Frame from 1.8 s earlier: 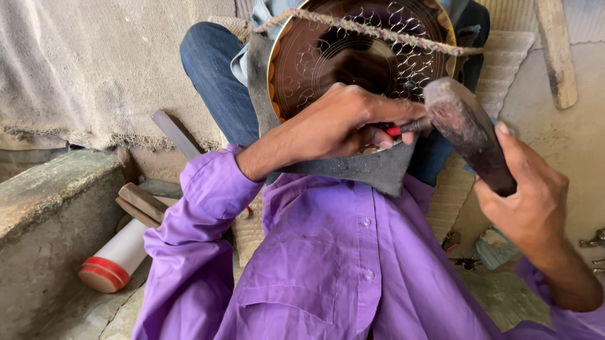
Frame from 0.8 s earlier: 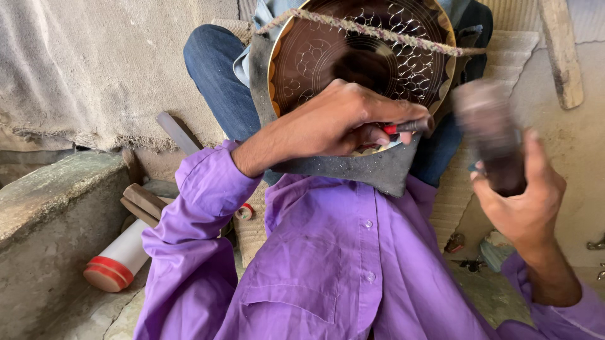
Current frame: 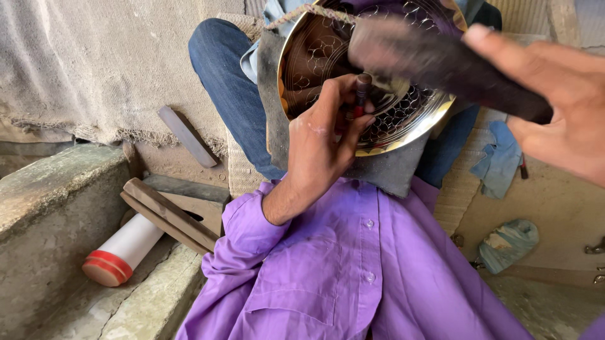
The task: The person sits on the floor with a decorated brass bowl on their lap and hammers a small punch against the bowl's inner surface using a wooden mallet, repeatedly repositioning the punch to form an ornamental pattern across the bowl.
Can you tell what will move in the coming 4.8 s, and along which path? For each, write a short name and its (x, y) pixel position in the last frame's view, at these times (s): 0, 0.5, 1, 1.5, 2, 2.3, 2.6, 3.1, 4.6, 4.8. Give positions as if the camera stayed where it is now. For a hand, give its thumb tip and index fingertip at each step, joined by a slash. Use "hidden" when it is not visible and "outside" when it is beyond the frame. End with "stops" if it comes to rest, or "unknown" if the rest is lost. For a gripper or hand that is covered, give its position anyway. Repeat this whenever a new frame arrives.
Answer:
dark wooden mallet: (449, 68) (523, 90) (458, 160) (468, 154) (487, 76) (433, 84) (495, 67) (453, 149) (453, 66) (428, 69)
small metal punch with red band: (361, 97) (395, 115) (401, 140) (399, 136) (377, 100) (349, 105) (370, 105) (394, 136) (344, 97) (337, 100)
left hand: (368, 116)/(355, 80) (386, 132)/(413, 88) (384, 155)/(431, 128) (380, 148)/(426, 124) (361, 121)/(377, 79) (355, 122)/(351, 83) (367, 126)/(377, 84) (372, 149)/(422, 122) (344, 120)/(343, 80) (346, 118)/(337, 83)
right hand: (511, 114)/(470, 43) (502, 158)/(543, 84) (453, 189)/(495, 153) (456, 181)/(506, 144) (482, 141)/(496, 70) (496, 122)/(468, 44) (485, 134)/(509, 44) (452, 183)/(499, 142) (474, 124)/(469, 47) (480, 119)/(455, 46)

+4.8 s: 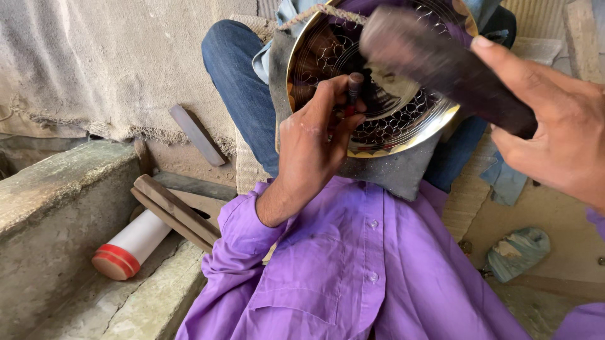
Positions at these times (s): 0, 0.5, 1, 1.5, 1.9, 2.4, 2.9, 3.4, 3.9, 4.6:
dark wooden mallet: (447, 70) (564, 111) (498, 133) (547, 112) (471, 72) (484, 89) (486, 78) (507, 73) (499, 88) (510, 149)
small metal punch with red band: (353, 96) (384, 100) (398, 129) (387, 107) (363, 92) (398, 106) (397, 100) (399, 99) (373, 88) (401, 120)
left hand: (359, 115)/(354, 78) (374, 125)/(395, 83) (381, 147)/(424, 113) (371, 127)/(404, 87) (359, 115)/(365, 76) (392, 126)/(404, 80) (393, 122)/(405, 71) (397, 123)/(402, 77) (384, 110)/(389, 67) (378, 134)/(432, 107)
right hand: (497, 125)/(478, 47) (496, 155)/(586, 99) (456, 181)/(502, 133) (478, 158)/(561, 106) (492, 127)/(504, 53) (518, 141)/(526, 76) (528, 133)/(534, 63) (534, 134)/(547, 44) (515, 144)/(554, 74) (451, 176)/(524, 154)

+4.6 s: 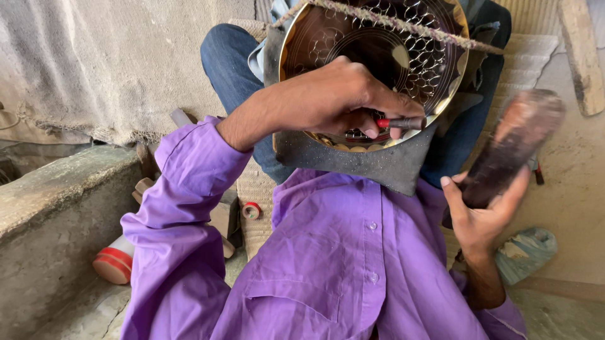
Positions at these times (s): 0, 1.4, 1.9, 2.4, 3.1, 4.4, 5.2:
dark wooden mallet: (508, 151) (436, 58) (536, 50) (408, 64) (393, 72) (486, 123) (478, 96)
small metal punch with red band: (397, 124) (336, 92) (339, 88) (322, 97) (315, 102) (390, 115) (375, 96)
left hand: (375, 138)/(426, 111) (344, 102)/(330, 72) (344, 100)/(338, 68) (336, 104)/(314, 80) (335, 106)/(308, 95) (363, 123)/(414, 95) (363, 110)/(383, 74)
right hand: (450, 179)/(521, 156) (514, 103)/(484, 33) (510, 94)/(529, 1) (506, 99)/(444, 45) (498, 93)/(438, 49) (473, 165)/(515, 134) (475, 149)/(510, 89)

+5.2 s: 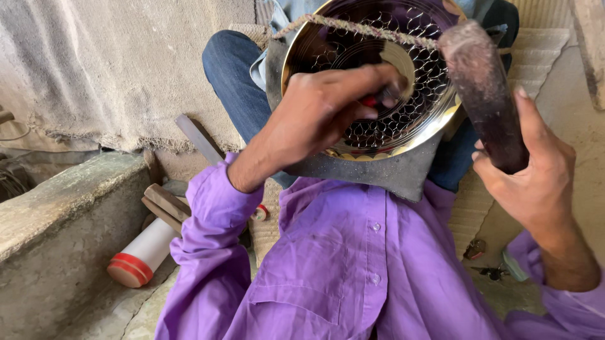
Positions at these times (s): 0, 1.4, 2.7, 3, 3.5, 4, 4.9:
dark wooden mallet: (485, 96) (417, 74) (498, 110) (553, 97) (446, 103) (463, 134) (474, 134)
small metal punch with red band: (381, 97) (329, 97) (358, 110) (352, 109) (361, 108) (374, 129) (368, 130)
left hand: (369, 111)/(390, 76) (340, 99)/(321, 73) (356, 124)/(363, 90) (353, 122)/(356, 90) (359, 121)/(364, 89) (361, 143)/(390, 115) (353, 140)/(386, 114)
right hand: (480, 150)/(517, 90) (508, 104)/(448, 50) (477, 156)/(536, 119) (494, 148)/(518, 140) (472, 144)/(481, 102) (441, 178)/(479, 134) (439, 176)/(473, 141)

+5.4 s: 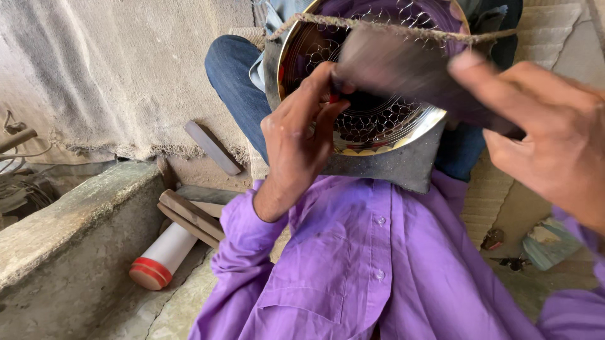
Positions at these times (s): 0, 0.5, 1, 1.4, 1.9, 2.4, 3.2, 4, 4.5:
dark wooden mallet: (425, 79) (425, 55) (441, 103) (439, 133) (513, 129) (454, 115) (394, 74) (448, 97) (488, 104)
small metal punch with red band: (335, 90) (322, 87) (363, 107) (379, 119) (377, 117) (370, 109) (312, 105) (353, 94) (373, 114)
left hand: (341, 100)/(336, 67) (335, 97)/(315, 69) (356, 116)/(375, 77) (363, 135)/(400, 102) (360, 133)/(397, 101) (353, 124)/(381, 87) (324, 109)/(301, 86) (348, 114)/(355, 69) (359, 133)/(389, 93)
right hand: (485, 111)/(490, 45) (515, 88)/(463, 24) (482, 149)/(487, 78) (446, 173)/(493, 124) (455, 172)/(531, 135) (462, 157)/(491, 101) (488, 94)/(415, 49) (483, 142)/(475, 74) (458, 167)/(488, 105)

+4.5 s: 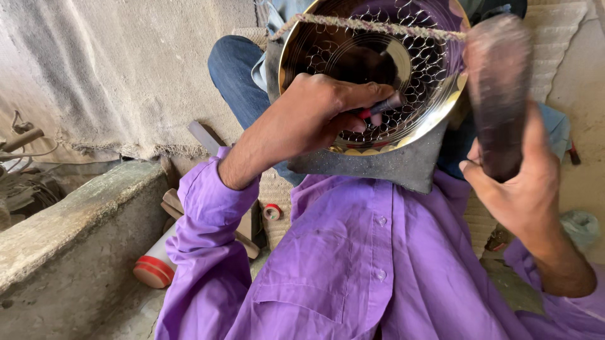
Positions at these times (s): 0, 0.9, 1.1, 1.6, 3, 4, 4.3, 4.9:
dark wooden mallet: (498, 97) (483, 81) (449, 106) (470, 174) (485, 168) outside (579, 56) outside
small metal punch with red band: (376, 108) (356, 96) (322, 98) (274, 34) (302, 95) (405, 79) (404, 77) (400, 78)
left hand: (361, 127)/(393, 85) (344, 117)/(360, 76) (321, 109)/(331, 76) (287, 35)/(271, 37) (303, 95)/(292, 105) (417, 95)/(410, 58) (419, 96)/(403, 50) (412, 98)/(394, 57)
right hand: (464, 164)/(497, 99) (468, 140)/(484, 66) (460, 139)/(484, 78) (474, 164)/(475, 137) (520, 88)/(531, 53) (506, 124)/(563, 86) (509, 140)/(551, 89) (589, 87)/outside

